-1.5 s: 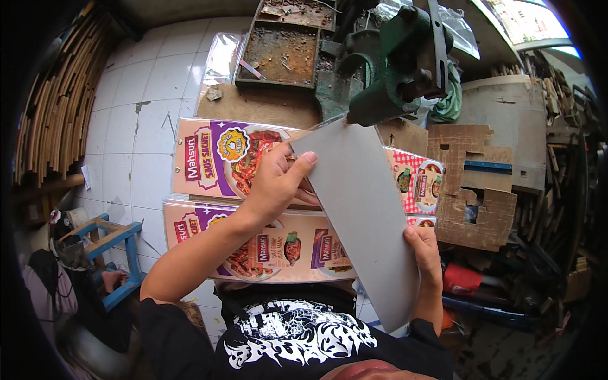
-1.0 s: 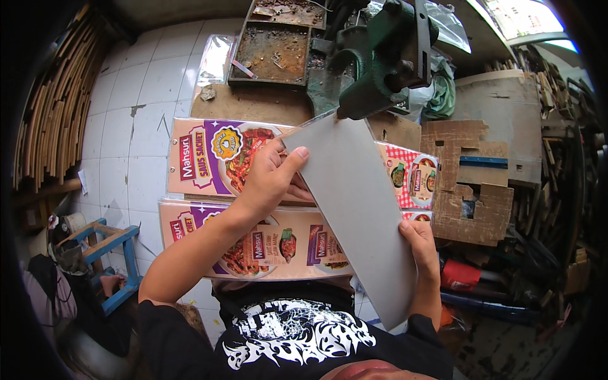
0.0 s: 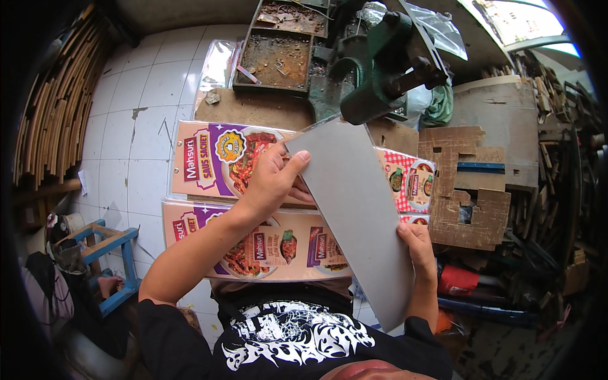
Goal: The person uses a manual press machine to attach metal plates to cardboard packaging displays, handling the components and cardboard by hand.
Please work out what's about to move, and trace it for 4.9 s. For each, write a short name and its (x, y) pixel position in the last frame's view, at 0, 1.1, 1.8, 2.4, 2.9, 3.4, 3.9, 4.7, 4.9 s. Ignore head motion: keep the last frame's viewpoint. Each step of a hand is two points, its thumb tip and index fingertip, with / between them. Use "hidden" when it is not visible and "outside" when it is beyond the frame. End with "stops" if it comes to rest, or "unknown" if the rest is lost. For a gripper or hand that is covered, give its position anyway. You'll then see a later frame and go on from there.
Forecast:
printed Mahsuri display card with grey back: (360, 209) (355, 228) (356, 230) (354, 231) (355, 230) (360, 223) (366, 210) stops
left hand: (308, 152)/(313, 147) (320, 173)/(324, 162) (320, 186)/(322, 180) (322, 185)/(326, 179) (322, 184)/(325, 182) (323, 172)/(330, 168) (334, 167)/(337, 164) (336, 174)/(338, 172) (335, 173)/(336, 169)
right hand: (401, 224)/(390, 237) (427, 199)/(421, 191) (348, 126)/(343, 94) (335, 128)/(329, 87) (383, 112)/(380, 88) (379, 211)/(394, 174) (382, 184)/(395, 152) (383, 188)/(394, 158) (381, 188)/(392, 157)

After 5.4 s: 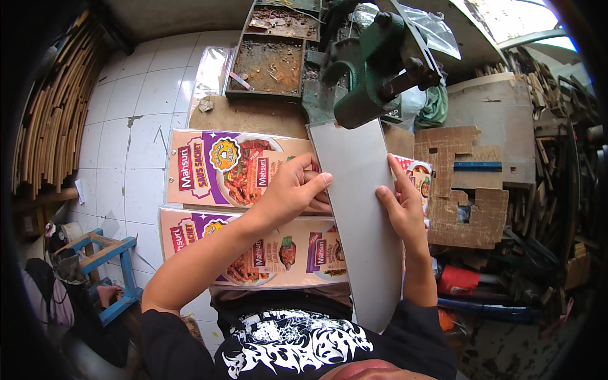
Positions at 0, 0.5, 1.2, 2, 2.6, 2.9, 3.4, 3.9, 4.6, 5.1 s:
printed Mahsuri display card with grey back: (364, 218) (363, 220) (363, 221) (363, 220) (426, 259) (422, 275) (406, 282) (359, 301) (312, 215) (316, 179)
left hand: (331, 176)/(331, 173) (331, 175)/(333, 169) (331, 174)/(332, 171) (328, 175)/(330, 172) (320, 176)/(331, 168) (327, 175)/(335, 177) (326, 183)/(368, 179) (281, 268)/(290, 249) (129, 215)/(134, 207) (161, 175)/(159, 173)
right hand: (378, 190)/(389, 159) (377, 188)/(389, 158) (377, 188)/(388, 157) (376, 187)/(385, 157) (424, 225)/(394, 233) (409, 245)/(380, 271) (397, 259)/(364, 286) (358, 259)/(299, 297) (453, 230)/(444, 205) (433, 188)/(436, 175)

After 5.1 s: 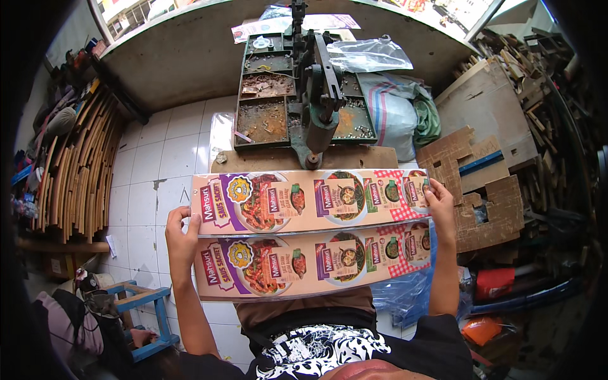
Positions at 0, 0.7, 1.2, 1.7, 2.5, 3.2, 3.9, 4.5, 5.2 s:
left hand: (192, 213)/(190, 213) (199, 216)/(196, 223) (195, 218)/(190, 215) (202, 240)/(200, 234) (200, 238)/(196, 229) (204, 237)/(189, 225) (205, 235)/(191, 222) (211, 240)/(198, 223) (214, 249)/(200, 228)
right hand: (427, 190)/(429, 179) (423, 194)/(425, 185) (422, 196)/(424, 185) (427, 226)/(420, 224) (425, 224)/(417, 224) outside outside (353, 238)/(358, 220) (353, 237)/(359, 223)

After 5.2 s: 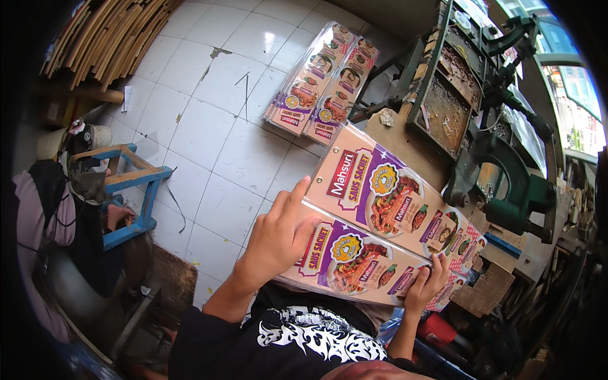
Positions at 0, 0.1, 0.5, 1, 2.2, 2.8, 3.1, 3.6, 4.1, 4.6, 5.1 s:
left hand: (315, 219)/(305, 179) (315, 218)/(305, 177) (309, 204)/(298, 169) (306, 196)/(294, 162) (328, 107)/(327, 107) (331, 108)/(330, 112) (330, 106)/(326, 103) (341, 114)/(328, 107) (336, 111)/(324, 106) stops
right hand: (428, 268)/(436, 257) (428, 267)/(436, 256) (422, 264)/(435, 251) (421, 259)/(434, 248) (422, 262)/(436, 250) (422, 262)/(435, 250) (421, 261)/(435, 250) (426, 264)/(442, 251) (492, 178)/(492, 170) (484, 172)/(482, 166) (487, 173)/(487, 168)

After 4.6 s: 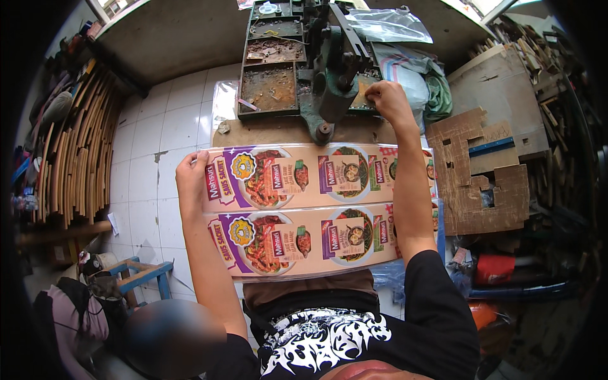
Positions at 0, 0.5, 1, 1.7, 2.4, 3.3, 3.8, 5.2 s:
left hand: (203, 151)/(204, 153) (204, 151)/(205, 153) (205, 150)/(205, 152) (205, 150)/(206, 152) (205, 150)/(206, 153) (206, 147)/(206, 149) (179, 184)/(166, 177) (193, 247)/(190, 239)
right hand: (371, 96)/(366, 92) (375, 94)/(371, 90) (377, 92)/(375, 89) (344, 110)/(339, 108) (331, 123)/(326, 116) (434, 77)/(432, 68) (459, 191)/(455, 186) (445, 216)/(442, 213)

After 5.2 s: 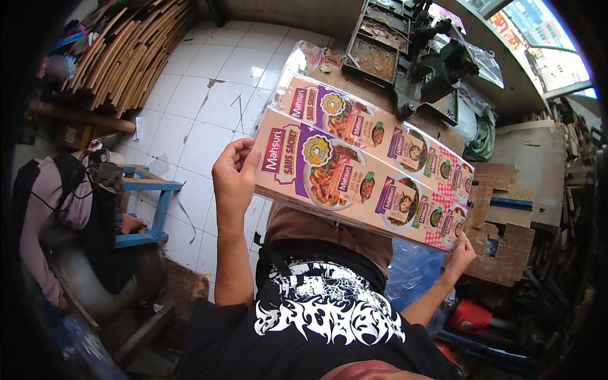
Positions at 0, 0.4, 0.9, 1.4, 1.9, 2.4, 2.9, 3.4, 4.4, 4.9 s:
printed Mahsuri display card with grey back: (372, 188) (369, 206) (315, 273) (347, 242) (374, 237) (421, 195) (422, 176) stops
left hand: (256, 150)/(253, 143) (232, 180)/(240, 158) (200, 213)/(195, 194) (258, 208)/(249, 146) (297, 165)/(312, 145) (395, 134)/(399, 139) (391, 138)/(391, 144) (390, 135)/(392, 144) stops
right hand: (463, 234)/(460, 232) (477, 246)/(469, 245) (436, 293)/(421, 295) (438, 294)/(437, 297) (451, 285)/(444, 289) (446, 218)/(440, 233) (444, 197)/(446, 214) (444, 195)/(447, 213) (445, 193)/(447, 213) (445, 193)/(442, 212)

